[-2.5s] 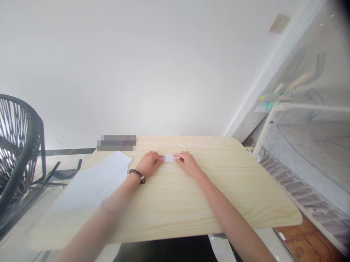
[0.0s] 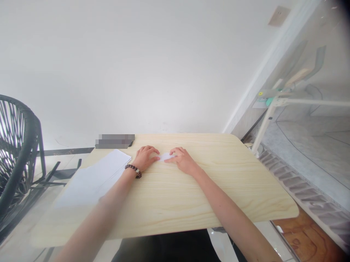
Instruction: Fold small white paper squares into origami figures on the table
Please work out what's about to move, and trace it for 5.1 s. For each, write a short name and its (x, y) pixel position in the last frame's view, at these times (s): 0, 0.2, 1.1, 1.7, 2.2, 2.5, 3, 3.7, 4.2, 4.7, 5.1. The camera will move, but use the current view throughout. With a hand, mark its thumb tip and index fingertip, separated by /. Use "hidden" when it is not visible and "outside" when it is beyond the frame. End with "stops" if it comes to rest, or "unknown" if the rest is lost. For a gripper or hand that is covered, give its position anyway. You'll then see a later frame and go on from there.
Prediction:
left hand: (159, 157)/(159, 154) (159, 158)/(160, 154) (161, 158)/(164, 155) (164, 160)/(166, 158) (163, 160)/(166, 159) (163, 160)/(166, 159) (162, 158)/(162, 158) (162, 156)/(158, 154) (165, 159)/(167, 159) (163, 156)/(163, 157) (163, 158)/(164, 157)
right hand: (176, 160)/(166, 162) (182, 158)/(172, 162) (175, 163)/(173, 157) (171, 159)/(168, 158) (170, 159)/(167, 160) (171, 159)/(168, 159) (177, 154)/(174, 154) (177, 155)/(175, 155) (171, 160)/(171, 160) (172, 160)/(178, 159) (171, 161)/(171, 155)

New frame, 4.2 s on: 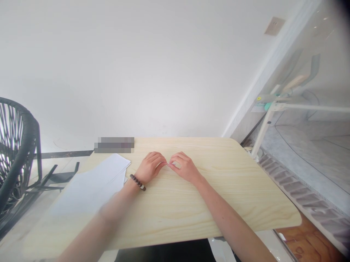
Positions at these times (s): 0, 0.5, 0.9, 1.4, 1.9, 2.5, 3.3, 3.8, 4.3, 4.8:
small folded white paper: (167, 163) (168, 162) (168, 161) (167, 159) (166, 158) (167, 158) (168, 156) (166, 157) (168, 158) (169, 156)
left hand: (165, 164)/(167, 164) (163, 161)/(163, 161) (163, 163)/(164, 162) (160, 158)/(163, 153) (162, 161)/(163, 156) (160, 159)/(163, 157) (163, 161)/(165, 158) (163, 162)/(165, 159) (165, 163)/(167, 161) (164, 163)/(168, 159)
right hand: (171, 165)/(171, 165) (172, 164)/(178, 164) (171, 166)/(171, 160) (174, 162)/(172, 159) (175, 161)/(173, 155) (175, 161)/(174, 161) (178, 157)/(175, 154) (174, 161)/(168, 155) (173, 161)/(169, 158) (175, 159)/(171, 158)

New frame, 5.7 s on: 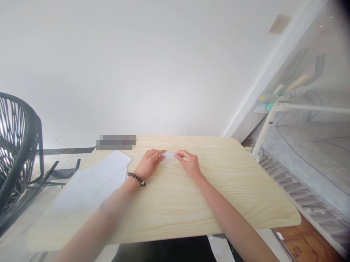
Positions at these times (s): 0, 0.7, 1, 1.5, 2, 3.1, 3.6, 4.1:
small folded white paper: (168, 155) (159, 167) (160, 168) (160, 171) (160, 171) (160, 173) (160, 174) (164, 165)
left hand: (164, 158)/(167, 152) (165, 159)/(166, 162) (165, 160)/(167, 163) (166, 160)/(167, 164) (167, 162)/(167, 165) (168, 162)/(169, 165) (167, 163)/(168, 166) (168, 162)/(168, 161)
right hand: (177, 156)/(175, 154) (172, 163)/(168, 160) (173, 163)/(169, 162) (172, 163)/(170, 159) (172, 163)/(173, 168) (172, 164)/(171, 167) (172, 165)/(171, 168) (174, 160)/(173, 163)

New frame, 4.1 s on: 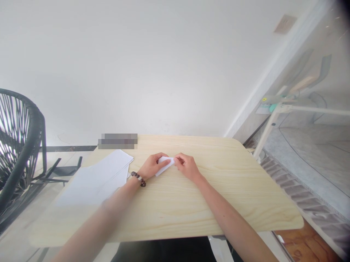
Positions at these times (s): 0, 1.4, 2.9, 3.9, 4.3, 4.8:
small folded white paper: (166, 164) (172, 155) (172, 153) (172, 154) (171, 156) (170, 157)
left hand: (170, 161)/(170, 161) (166, 157)/(166, 157) (164, 156)/(165, 156) (165, 157)/(166, 155) stops
right hand: (176, 160)/(175, 162) (179, 158)/(179, 155) (181, 154)/(178, 155) (179, 156)/(177, 155) (178, 158)/(176, 153) (177, 160)/(174, 157)

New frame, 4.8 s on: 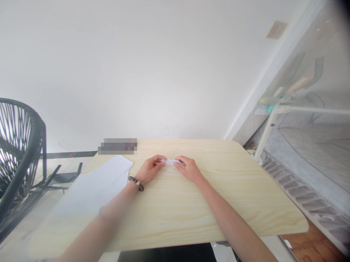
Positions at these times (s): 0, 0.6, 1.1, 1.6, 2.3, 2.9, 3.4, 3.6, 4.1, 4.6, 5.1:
left hand: (165, 163)/(167, 160) (164, 162)/(165, 159) (166, 164)/(166, 163) (164, 163)/(167, 164) (165, 164)/(165, 165) (162, 161)/(161, 155) (163, 162)/(163, 161) (164, 162)/(165, 161) (165, 163)/(166, 163) (166, 164)/(166, 166) (167, 165)/(167, 167)

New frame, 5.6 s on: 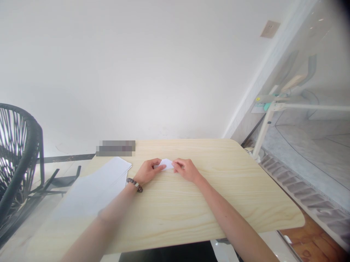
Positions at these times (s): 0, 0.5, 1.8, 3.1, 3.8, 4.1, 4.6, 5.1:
left hand: (165, 166)/(165, 168) (165, 167)/(166, 168) (162, 162)/(162, 161) (163, 164)/(164, 162) (164, 164)/(163, 166) (164, 164)/(163, 167) (164, 165)/(162, 172) (165, 167)/(162, 175)
right hand: (175, 164)/(173, 168) (175, 165)/(173, 168) (178, 159)/(175, 161) (177, 160)/(174, 162) stops

